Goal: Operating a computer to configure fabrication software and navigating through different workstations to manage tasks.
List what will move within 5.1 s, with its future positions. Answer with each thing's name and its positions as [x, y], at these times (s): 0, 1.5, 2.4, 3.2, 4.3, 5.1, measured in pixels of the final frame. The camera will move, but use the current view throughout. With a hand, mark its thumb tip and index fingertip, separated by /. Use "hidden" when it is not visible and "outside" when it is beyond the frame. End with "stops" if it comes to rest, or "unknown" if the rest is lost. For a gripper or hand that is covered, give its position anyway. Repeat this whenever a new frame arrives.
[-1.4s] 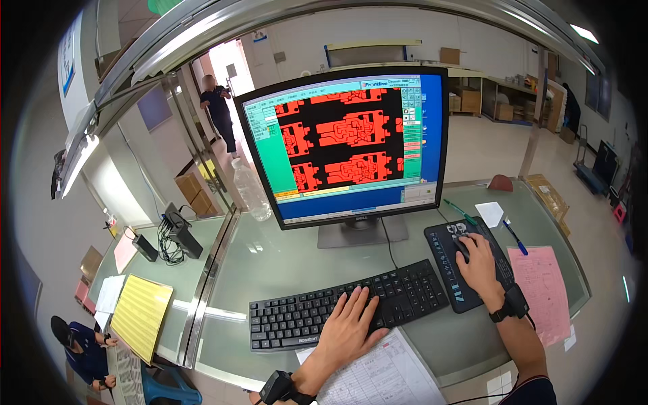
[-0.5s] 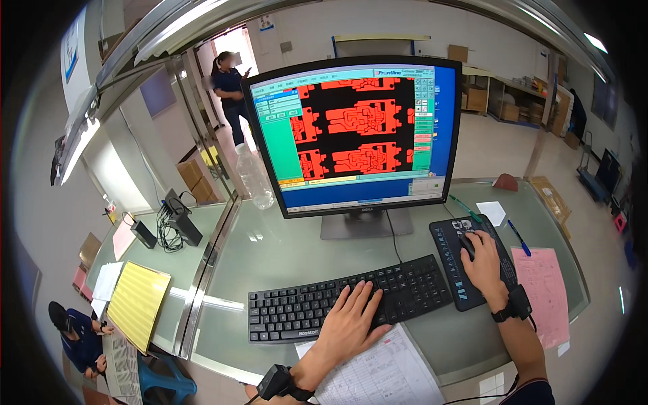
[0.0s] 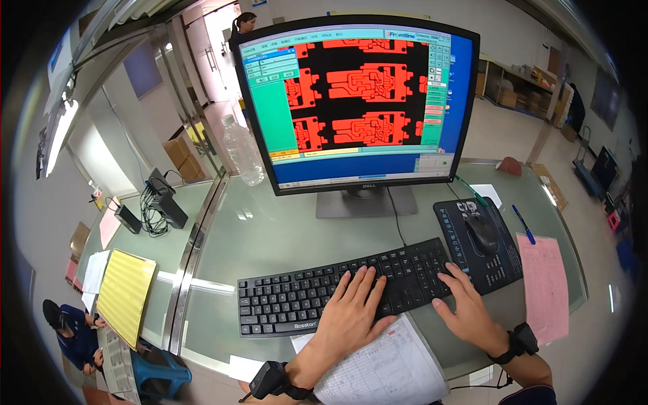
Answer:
left hand: [395, 317]/[380, 278] [387, 319]/[375, 284] [373, 304]/[369, 293] stops
right hand: [436, 304]/[442, 276] [451, 253]/[453, 247] [466, 240]/[469, 223] stops

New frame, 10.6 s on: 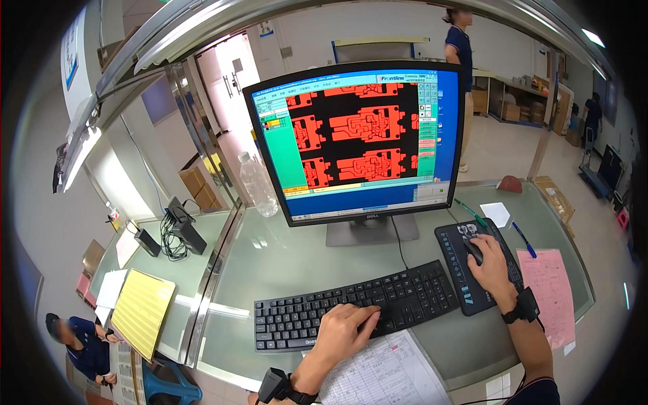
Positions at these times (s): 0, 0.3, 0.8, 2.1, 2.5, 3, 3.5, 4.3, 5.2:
left hand: [377, 314]/[378, 308] [376, 313]/[375, 308] [377, 317]/[376, 313] [350, 305]/[352, 301] stops

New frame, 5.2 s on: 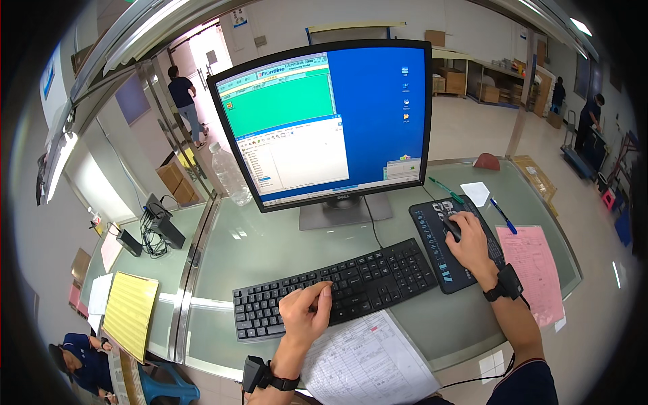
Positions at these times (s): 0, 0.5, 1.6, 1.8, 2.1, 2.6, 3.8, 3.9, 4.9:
right hand: [450, 234]/[454, 219] [450, 235]/[452, 220] [384, 288]/[382, 270] [448, 228]/[452, 211] [450, 236]/[455, 214] [451, 234]/[452, 218] [420, 296]/[423, 271] [421, 296]/[424, 272] [408, 285]/[408, 271]

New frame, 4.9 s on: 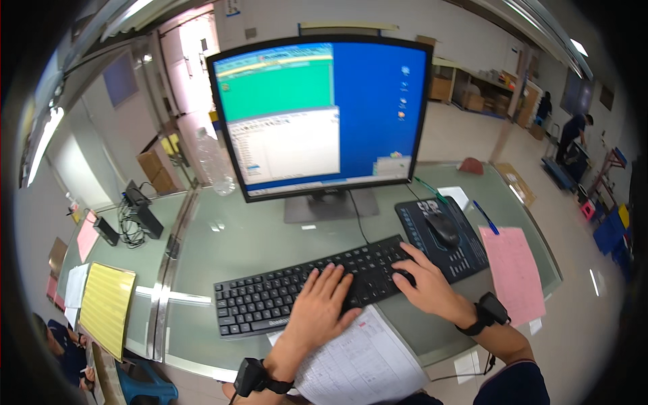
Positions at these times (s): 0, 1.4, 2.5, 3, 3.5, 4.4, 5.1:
right hand: [395, 281]/[394, 267] [433, 233]/[434, 216] stops

